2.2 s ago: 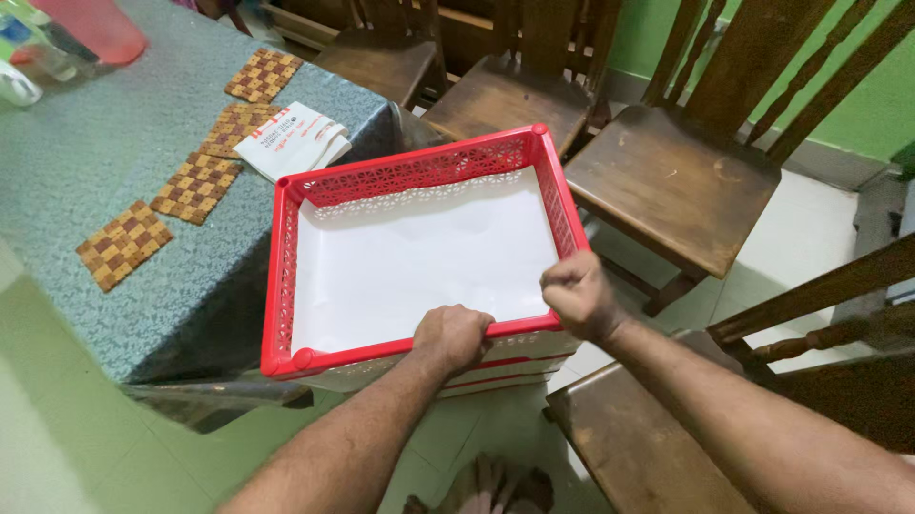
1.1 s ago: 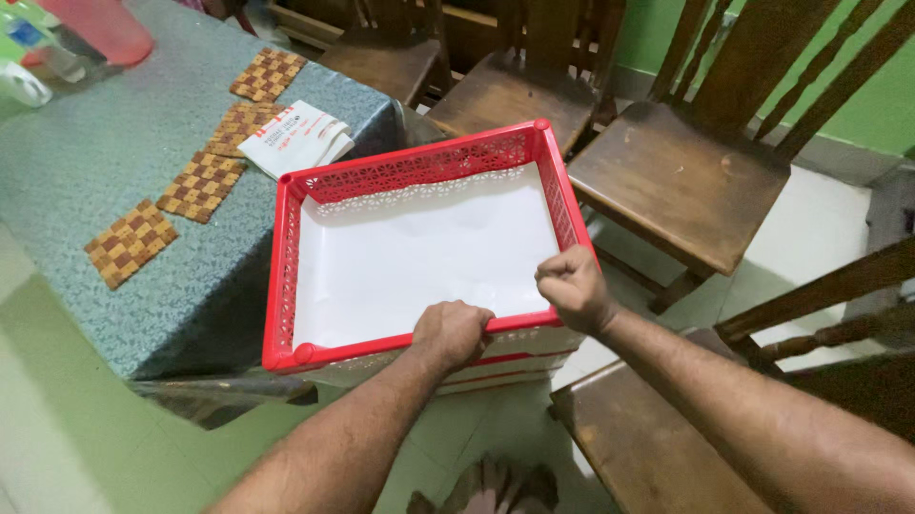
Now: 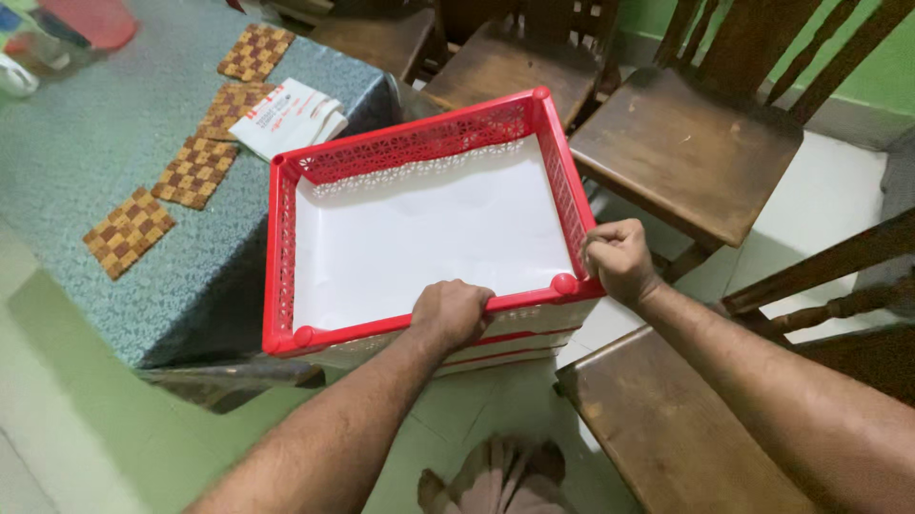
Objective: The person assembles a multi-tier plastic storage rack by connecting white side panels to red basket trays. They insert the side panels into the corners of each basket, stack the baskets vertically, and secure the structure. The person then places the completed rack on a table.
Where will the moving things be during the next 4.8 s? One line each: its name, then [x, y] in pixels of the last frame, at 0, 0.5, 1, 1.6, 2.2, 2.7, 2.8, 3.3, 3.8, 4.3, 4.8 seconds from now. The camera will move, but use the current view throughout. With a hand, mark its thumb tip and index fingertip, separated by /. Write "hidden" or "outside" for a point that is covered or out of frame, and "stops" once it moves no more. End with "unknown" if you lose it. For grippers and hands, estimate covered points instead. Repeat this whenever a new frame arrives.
red and white multi-tier plastic storage rack: [427, 236] [422, 230] [431, 234] [404, 238] [395, 247] [415, 249] [416, 253] [374, 262] [353, 260] [357, 268] [348, 274]
left hand: [488, 309]/[484, 305] [504, 308]/[479, 269] [430, 296]/[440, 308] [364, 276]/[371, 282] [357, 306]/[316, 294] [357, 345]/[349, 314] [344, 337]/[349, 309] [339, 286]/[297, 236] [407, 421]/[407, 395] [391, 392]/[394, 379] [392, 390]/[399, 378]
right hand: [596, 249]/[597, 268] [559, 210]/[584, 198] [578, 219]/[579, 206] [538, 293]/[541, 287] [521, 295]/[601, 290] [582, 283]/[596, 267] [567, 302]/[584, 292] [450, 369]/[483, 366] [467, 340]/[483, 357] [402, 373]/[412, 391] [415, 370]/[419, 379]

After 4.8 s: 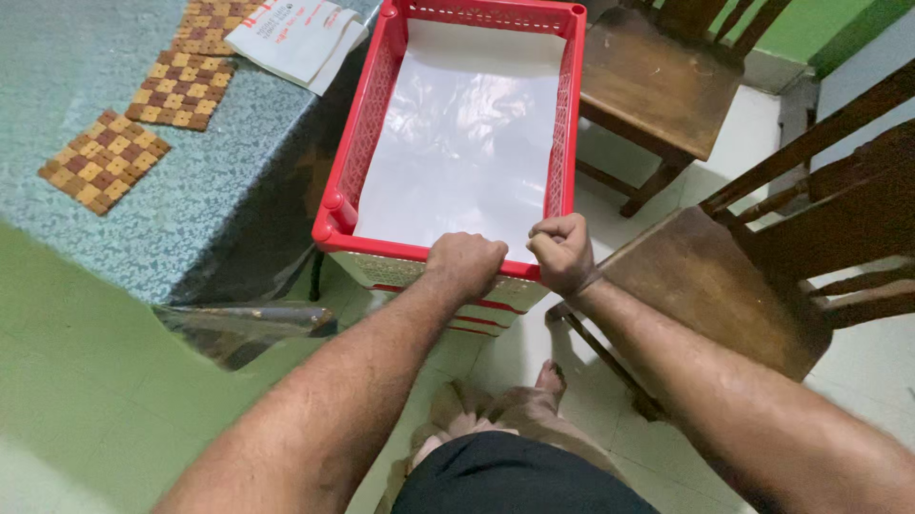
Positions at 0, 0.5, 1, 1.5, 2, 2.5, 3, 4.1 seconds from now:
red and white multi-tier plastic storage rack: [455, 160] [454, 162] [458, 161] [454, 152] [451, 155] [439, 177] [435, 172] [411, 166]
left hand: [491, 275]/[493, 266] [491, 279]/[494, 268] [494, 277]/[495, 276] [489, 279]/[493, 278] [507, 289]/[486, 242] [426, 271]/[423, 280] [339, 233]/[333, 233] [336, 235]/[336, 231]
right hand: [534, 239]/[534, 250] [581, 190]/[591, 200] [544, 247]/[549, 261] [556, 252]/[555, 264] [543, 245]/[542, 258] [520, 277]/[517, 282] [421, 296]/[447, 330] [347, 269]/[376, 297]

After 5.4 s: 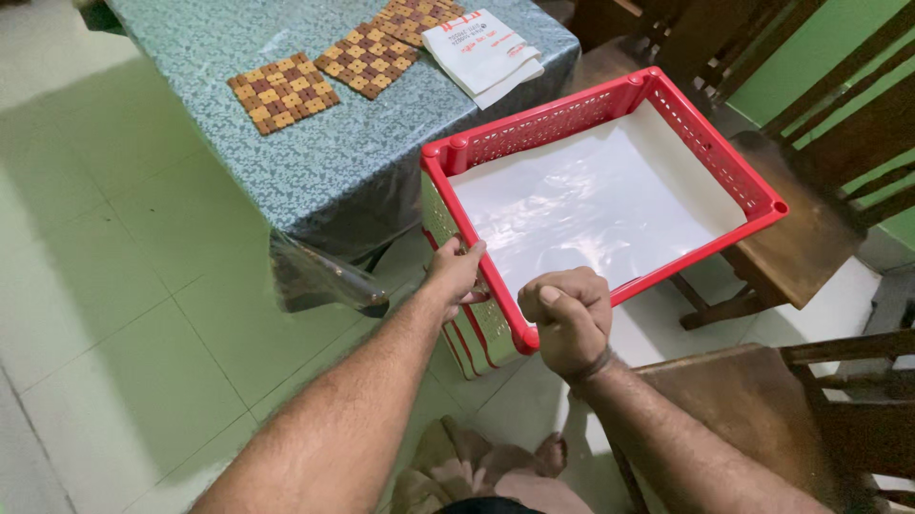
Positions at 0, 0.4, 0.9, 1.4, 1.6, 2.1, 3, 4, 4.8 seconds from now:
red and white multi-tier plastic storage rack: [586, 214] [590, 213] [580, 229] [590, 231] [591, 218] [591, 216] [604, 218] [618, 210] [635, 209]
left hand: [483, 244]/[479, 242] [482, 243]/[481, 246] [476, 245]/[476, 245] [479, 245]/[478, 250] [479, 246]/[473, 240] [534, 318]/[489, 289] [468, 214]/[449, 204] [665, 322]/[665, 303] [645, 295]/[649, 296]
right hand: [552, 302]/[563, 330] [538, 284]/[552, 317] [537, 317]/[543, 346] [516, 317]/[529, 348] [538, 316]/[547, 348] [721, 238]/[748, 241] [754, 295]/[753, 302] [899, 269]/[887, 309] [853, 285]/[840, 308]

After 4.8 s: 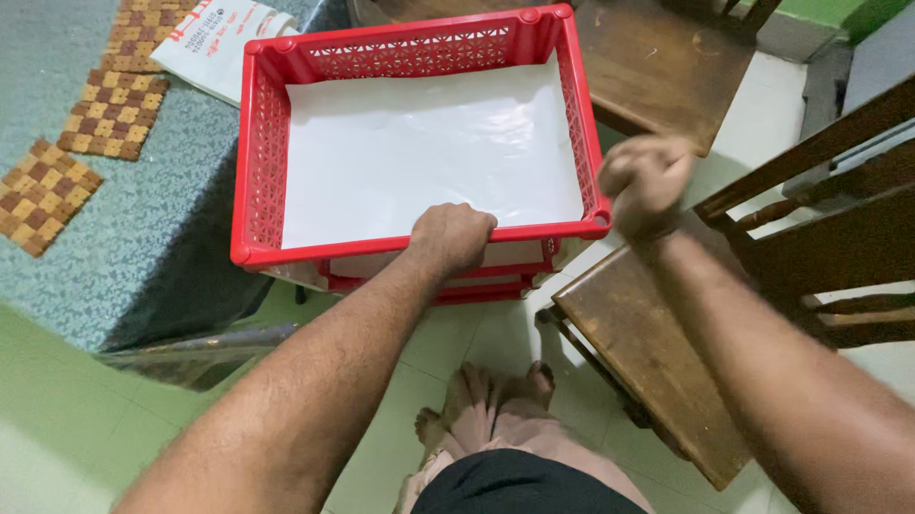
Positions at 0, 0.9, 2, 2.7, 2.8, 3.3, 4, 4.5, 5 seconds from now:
red and white multi-tier plastic storage rack: [422, 157] [408, 159] [409, 150] [427, 149] [431, 150] [433, 156] [402, 163] [394, 164] [424, 159]
left hand: [472, 243]/[481, 241] [286, 178]/[204, 166] [361, 184]/[324, 157] [580, 226]/[576, 220] [586, 228]/[579, 219] [543, 259]/[542, 227] [526, 256]/[543, 248] [531, 259]/[540, 244] [556, 200]/[530, 169]
right hand: [631, 159]/[629, 190] [574, 158]/[573, 177] [587, 164]/[565, 180] [571, 215]/[561, 208] [574, 220]/[570, 216] [622, 158]/[618, 183] [580, 185]/[575, 199] [587, 178]/[589, 201] [627, 128]/[640, 149]

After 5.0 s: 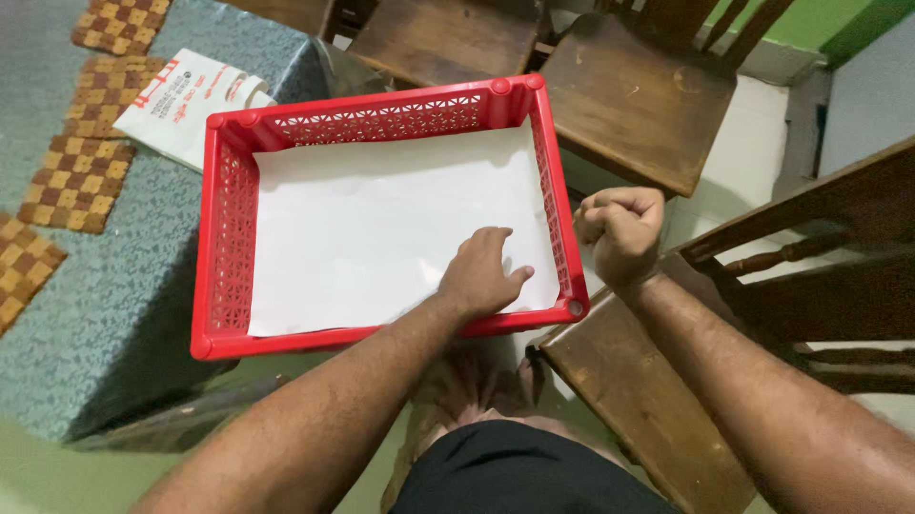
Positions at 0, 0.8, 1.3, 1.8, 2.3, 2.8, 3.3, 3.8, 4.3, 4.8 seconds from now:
red and white multi-tier plastic storage rack: [392, 226] [423, 215] [409, 229] [391, 210] [402, 208] [404, 194] [405, 209] [410, 205] [411, 217] [400, 202]
left hand: [531, 271]/[506, 231] [546, 309]/[506, 219] [439, 218]/[403, 182] [257, 203]/[251, 213] [258, 210]/[248, 218] [221, 79]/[256, 100] [265, 75]/[251, 99] [266, 70]/[251, 93] [314, 77]/[283, 107] [312, 73]/[277, 102]
right hand: [599, 216]/[613, 239] [586, 125]/[604, 146] [541, 147]/[550, 161] [532, 154]/[546, 161] [543, 144]/[557, 153] [537, 33]/[527, 60] [528, 55]/[545, 75] [536, 47]/[548, 78] [490, 63]/[522, 98] [505, 52]/[526, 75]

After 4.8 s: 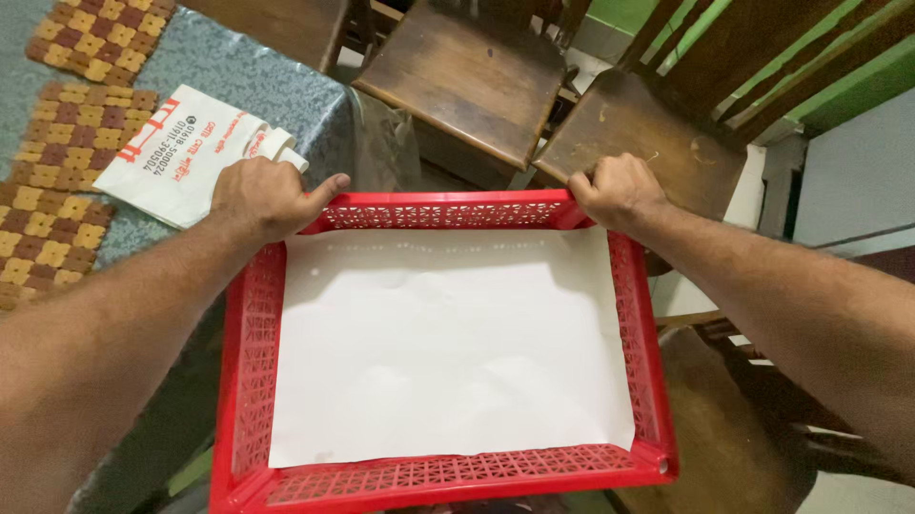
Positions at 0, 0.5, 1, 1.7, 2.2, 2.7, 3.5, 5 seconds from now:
red and white multi-tier plastic storage rack: [446, 346] [447, 340] [443, 342] [444, 339] [434, 358] [450, 382] [434, 395] [432, 406]
left hand: [343, 183]/[286, 207] [221, 184]/[234, 232] [239, 191]/[226, 252] [273, 313]/[232, 365] [235, 328]/[216, 372] [243, 419]/[198, 479] [181, 466]/[216, 498] outside
right hand: [579, 176]/[594, 199] [615, 187]/[602, 228] [625, 190]/[624, 235] [605, 279]/[637, 313] [591, 327]/[616, 347] [626, 410]/[649, 448] [618, 444]/[629, 475] outside/[571, 470]

